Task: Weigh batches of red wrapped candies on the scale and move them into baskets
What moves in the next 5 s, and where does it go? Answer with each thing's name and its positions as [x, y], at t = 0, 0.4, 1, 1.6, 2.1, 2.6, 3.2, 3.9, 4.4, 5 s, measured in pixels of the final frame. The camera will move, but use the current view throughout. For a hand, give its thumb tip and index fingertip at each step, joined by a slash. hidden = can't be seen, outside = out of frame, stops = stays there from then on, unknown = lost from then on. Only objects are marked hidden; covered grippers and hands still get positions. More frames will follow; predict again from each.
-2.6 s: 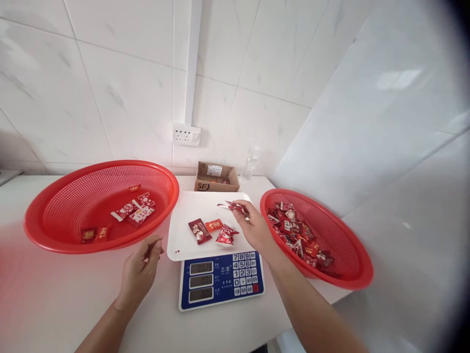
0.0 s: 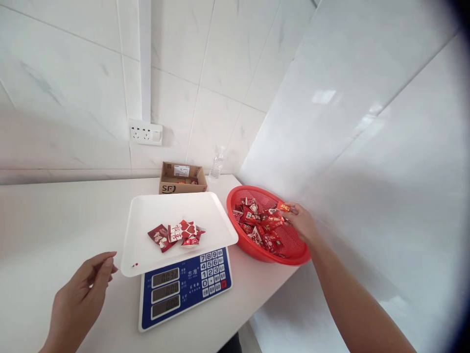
orange-red candy with yellow lettering: [284, 208] [281, 201] [209, 217] [206, 209] [272, 217] hidden hidden hidden hidden hidden
large white packet with red ends: hidden hidden hidden hidden hidden hidden [207, 232] [181, 245] [191, 241] [191, 241]
right hand: [278, 210]/[282, 205] [275, 204]/[279, 199] [204, 225]/[206, 215] [202, 214]/[205, 206] [274, 221]/[271, 208] unknown

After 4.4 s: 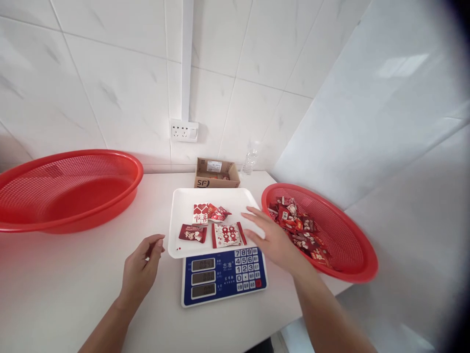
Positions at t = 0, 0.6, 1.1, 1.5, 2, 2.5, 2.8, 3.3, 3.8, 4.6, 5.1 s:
red plastic basket: [70, 191] [70, 191] [70, 191] [70, 191] [70, 191] [70, 191] [70, 191] [70, 191] [84, 189] [107, 201] [107, 201]
small orange-red candy: hidden hidden hidden [265, 217] [208, 232] stops
left hand: [161, 242]/[162, 240] [162, 242]/[162, 238] [162, 242]/[161, 238] [162, 242]/[162, 240] [161, 242]/[163, 240] [159, 241]/[160, 238] [157, 241]/[160, 237] [140, 226]/[136, 217] [116, 203]/[98, 196] [215, 229]/[208, 203] [219, 225]/[210, 209]
right hand: [246, 229]/[240, 214] [288, 240]/[289, 248] unknown

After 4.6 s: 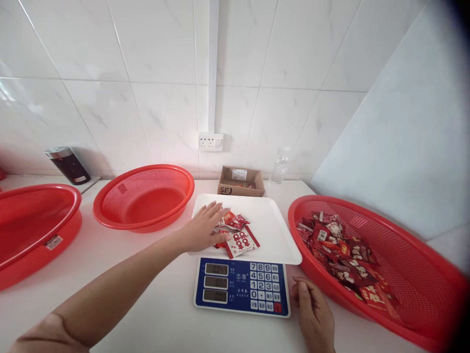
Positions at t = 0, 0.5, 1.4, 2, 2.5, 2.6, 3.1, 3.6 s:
small pinkish red candy: [239, 222] [239, 222] [239, 222] [244, 222] [225, 206] [222, 205] hidden hidden
large white packet with red ends: [241, 241] [241, 241] [241, 241] [245, 237] [232, 224] [233, 233] [233, 233] [243, 232]
left hand: [230, 235]/[227, 209] [235, 231]/[229, 215] [188, 194]/[194, 192] [247, 232]/[249, 221] [229, 208]/[228, 206] [225, 204]/[225, 203] [182, 190]/[183, 182] [237, 243]/[249, 230]

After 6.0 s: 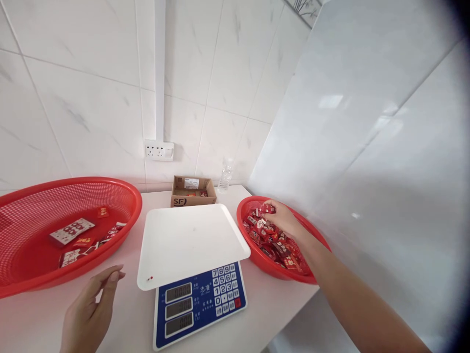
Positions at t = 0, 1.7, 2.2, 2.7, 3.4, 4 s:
bright red puffy candy: [266, 209] [194, 250] stops
red candy packet with white edge: hidden hidden hidden hidden [215, 229] [182, 237]

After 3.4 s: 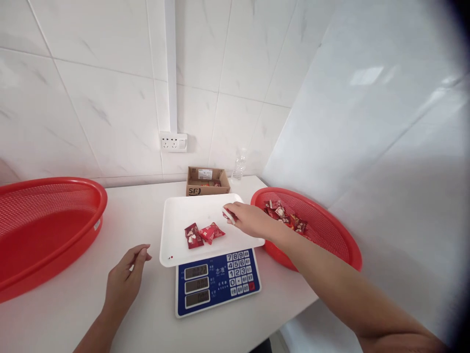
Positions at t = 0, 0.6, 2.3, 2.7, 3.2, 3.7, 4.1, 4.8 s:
red plastic basket with sticker: [44, 233] [44, 233] [44, 233] [44, 233] [44, 233] [44, 233] [44, 233] [64, 224]
red candy packet with white edge: [229, 214] [199, 221] stops
maroon candy packet: hidden hidden [271, 222] [227, 217] [207, 224] stops
left hand: [145, 251]/[147, 249] [145, 252]/[148, 250] [146, 251]/[149, 249] [146, 251]/[149, 249] [147, 252]/[150, 250] [146, 250]/[149, 249] [137, 247]/[139, 243] [119, 242]/[107, 231]
right hand: [229, 219]/[224, 216] [221, 216]/[216, 204] [270, 225]/[267, 223] [221, 219]/[220, 208] [219, 229]/[215, 215] [276, 237]/[270, 232] stops

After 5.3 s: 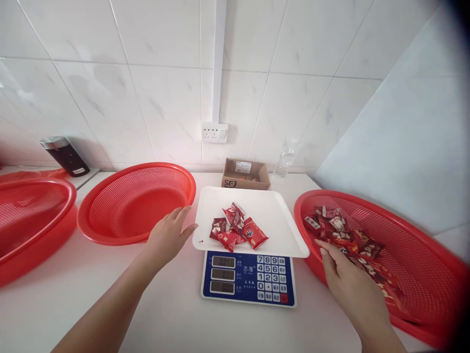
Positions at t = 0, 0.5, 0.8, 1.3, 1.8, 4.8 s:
bright red puffy candy: [230, 239] [230, 239] [229, 232] [181, 190] [137, 208] hidden
left hand: [194, 222]/[190, 207] [227, 236]/[223, 212] [232, 234]/[235, 217] [181, 197]/[183, 186] [219, 227]/[226, 224] unknown

